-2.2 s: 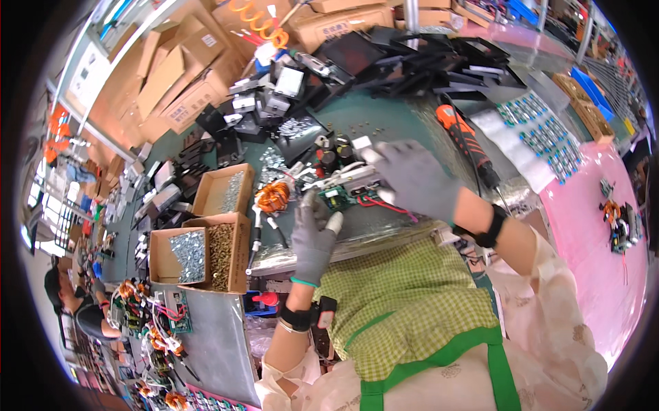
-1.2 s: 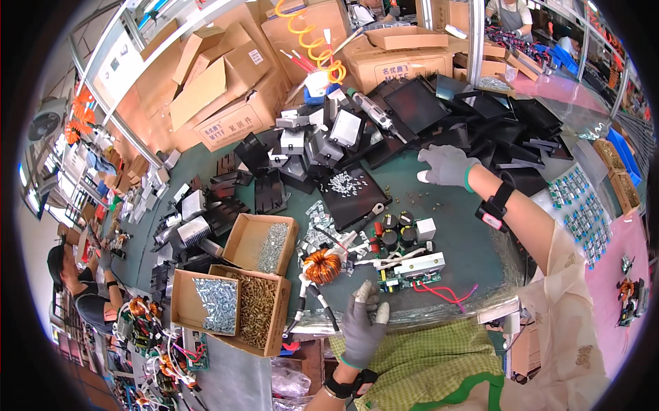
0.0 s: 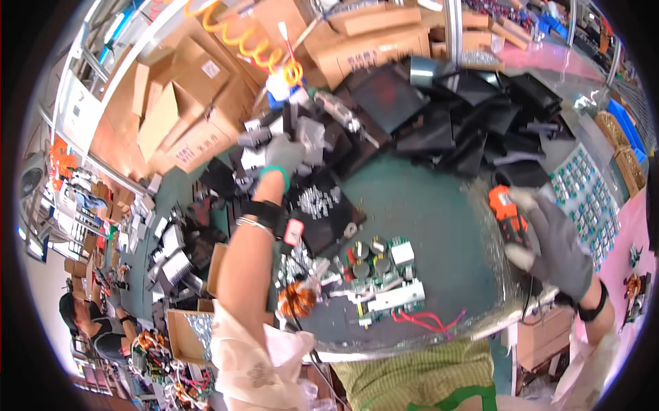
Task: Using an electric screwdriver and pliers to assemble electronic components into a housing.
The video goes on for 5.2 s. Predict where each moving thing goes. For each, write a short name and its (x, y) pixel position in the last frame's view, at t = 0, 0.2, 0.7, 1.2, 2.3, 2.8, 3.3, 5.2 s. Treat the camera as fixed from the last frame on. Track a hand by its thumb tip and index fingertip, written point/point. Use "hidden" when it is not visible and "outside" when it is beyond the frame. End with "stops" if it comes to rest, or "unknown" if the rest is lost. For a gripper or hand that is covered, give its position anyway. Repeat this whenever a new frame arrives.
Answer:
orange and black electric screwdriver: (512, 222) (507, 230) (497, 248) (497, 248) (497, 248) (516, 205) (529, 231) (450, 399)
silver heat sink with black cover: (309, 139) (306, 166) (376, 287) (391, 271) stops
green circuit board with coil and wires: (383, 282) (383, 282) (383, 282) (386, 294) (382, 294) (380, 299) stops
left hand: (301, 151)/(293, 147) (299, 186)/(302, 182) (358, 304)/(352, 277) (375, 313)/(365, 295) (366, 331)/(346, 303) (248, 337)/(237, 323) (243, 331)/(235, 318) (358, 373)/(372, 371)
right hand: (516, 257)/(520, 200) (414, 244)/(394, 177) (398, 305)/(365, 262) (408, 289)/(382, 247) (433, 290)/(420, 229) (532, 232)/(534, 198) (553, 245)/(536, 243) (484, 366)/(477, 368)

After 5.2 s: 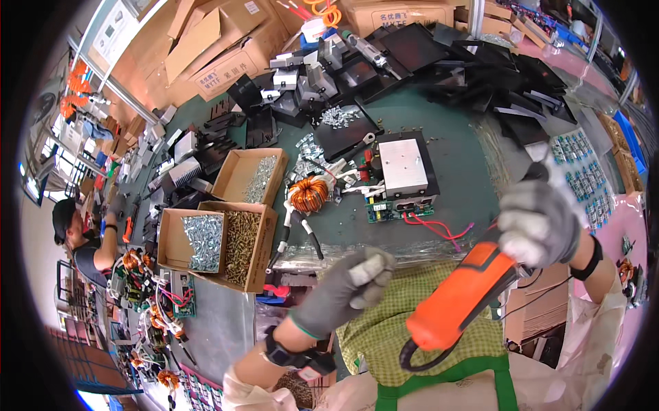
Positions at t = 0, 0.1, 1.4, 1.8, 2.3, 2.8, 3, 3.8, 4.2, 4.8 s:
orange and black electric screwdriver: (481, 269) (459, 296) (499, 281) (547, 256) (441, 331) (437, 333) (445, 332) (466, 278) (487, 266) (484, 271)
left hand: (373, 251)/(385, 260) (420, 266)/(429, 275) (454, 287)/(455, 282) (372, 240)/(382, 234) (342, 216)/(359, 221) (321, 205)/(335, 209) (249, 161)/(257, 162) (239, 176)/(241, 170) (335, 134)/(336, 126) (336, 110)/(336, 108)
right hand: (506, 245)/(504, 227) (474, 271)/(465, 272) (518, 272)/(507, 250) (580, 253)/(534, 249) (441, 343)/(423, 318) (464, 352)/(418, 332) (466, 363)/(425, 330) (489, 286)/(458, 290) (506, 277)/(477, 278) (495, 288)/(471, 271)

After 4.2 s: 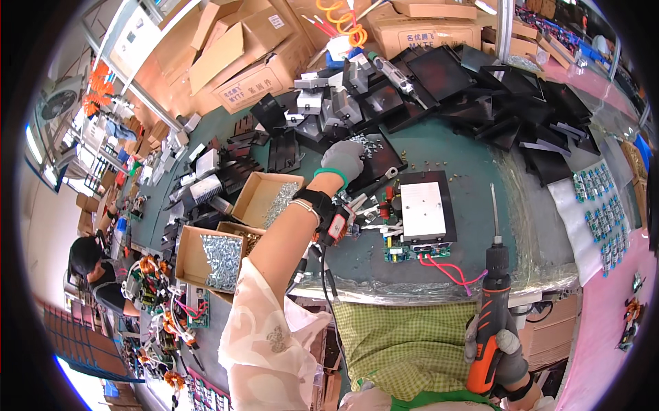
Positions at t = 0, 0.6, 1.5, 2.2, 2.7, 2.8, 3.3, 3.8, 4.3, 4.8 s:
orange and black electric screwdriver: (492, 316) (489, 321) (428, 364) (422, 367) (420, 366) (420, 367) (421, 369) (424, 371) (463, 385) (451, 363)
left hand: (358, 162)/(359, 154) (359, 141)/(359, 138) (340, 275)/(351, 263) (337, 276)/(347, 267) (341, 273)/(352, 267) (341, 272)/(351, 267) (349, 274)/(356, 267) (367, 273)/(366, 267) (441, 294)/(436, 287) (448, 235)/(445, 232)
right hand: (509, 329)/(483, 323) (497, 337)/(478, 315) (432, 393)/(421, 362) (425, 396)/(413, 363) (424, 398)/(413, 367) (424, 398)/(413, 367) (421, 399)/(412, 362) (423, 405)/(414, 369) outside/(447, 389) outside/(453, 353)

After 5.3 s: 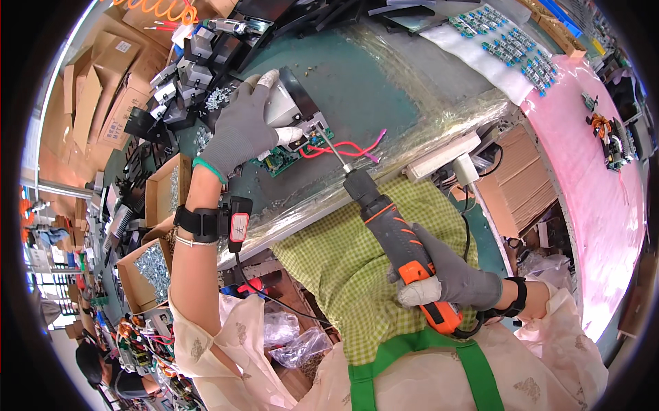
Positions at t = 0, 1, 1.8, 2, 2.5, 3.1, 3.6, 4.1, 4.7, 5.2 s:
orange and black electric screwdriver: (397, 242) (386, 243) (384, 237) (380, 236) (388, 233) (453, 210) (437, 176) (429, 183) (404, 245) (384, 233)
left hand: (298, 132)/(270, 70) (283, 121)/(266, 66) (290, 123)/(271, 66) (284, 120)/(269, 66) (291, 122)/(278, 68) (194, 119)/(176, 103) (220, 118)/(224, 110) (216, 96)/(214, 97) (252, 214)/(267, 206) (262, 194)/(271, 182)
right hand: (399, 301)/(392, 234) (383, 298)/(386, 233) (378, 285)/(378, 238) (376, 289)/(382, 223) (382, 279)/(377, 231) (480, 250)/(446, 208) (464, 212)/(428, 174) (458, 228)/(415, 174) (441, 301)/(394, 249) (398, 273)/(374, 222)

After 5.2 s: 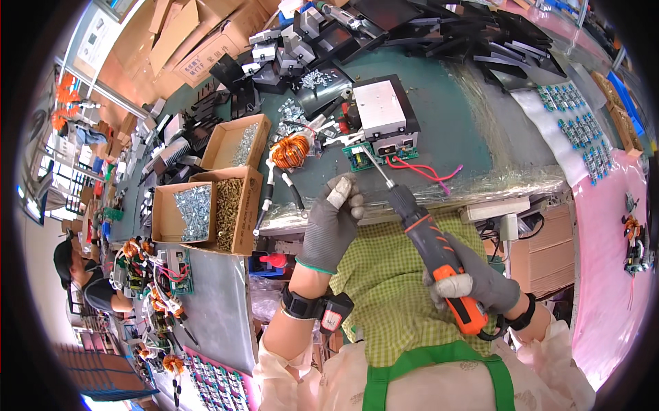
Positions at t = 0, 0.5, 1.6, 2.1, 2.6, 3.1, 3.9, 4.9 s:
orange and black electric screwdriver: (435, 255) (438, 287) (438, 294) (440, 290) (439, 289) (437, 287) (421, 262) (413, 285)
left hand: (343, 182)/(353, 175) (333, 169)/(348, 181) (356, 159)/(353, 190) (357, 154)/(357, 181) (367, 156)/(358, 183) (371, 164)/(358, 168) (368, 145)/(354, 129) (328, 160)/(339, 163)
right hand: (438, 291)/(426, 242) (447, 338)/(430, 284) (444, 346)/(435, 296) (445, 345)/(435, 294) (444, 343)/(435, 292) (439, 338)/(433, 278) (408, 295)/(414, 255) (408, 346)/(413, 273)

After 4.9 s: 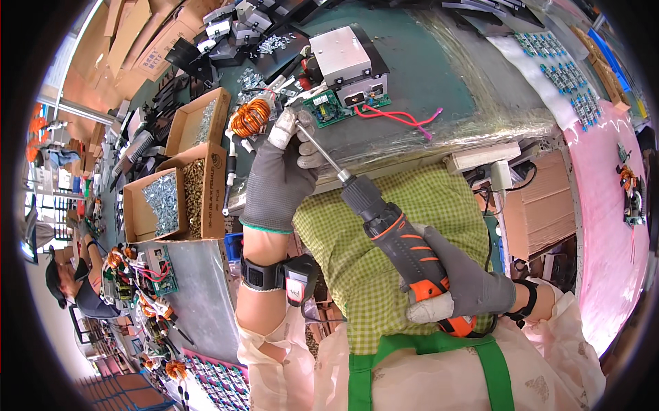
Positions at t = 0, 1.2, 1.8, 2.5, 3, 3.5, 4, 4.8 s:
orange and black electric screwdriver: (404, 247) (403, 217) (407, 225) (392, 243) (398, 246) (401, 219) (396, 217) (392, 221)
left hand: (286, 114)/(299, 117) (329, 99)/(316, 83) (296, 102)/(292, 93) (282, 106)/(298, 111) (293, 108)/(307, 112) (335, 100)/(320, 80) (333, 98)/(320, 80) (333, 105)/(322, 91)
right hand: (408, 319)/(402, 233) (394, 266)/(396, 210) (401, 287)/(403, 218) (392, 316)/(395, 226) (399, 320)/(396, 238) (392, 267)/(402, 208) (384, 268)/(392, 206) (377, 268)/(390, 217)

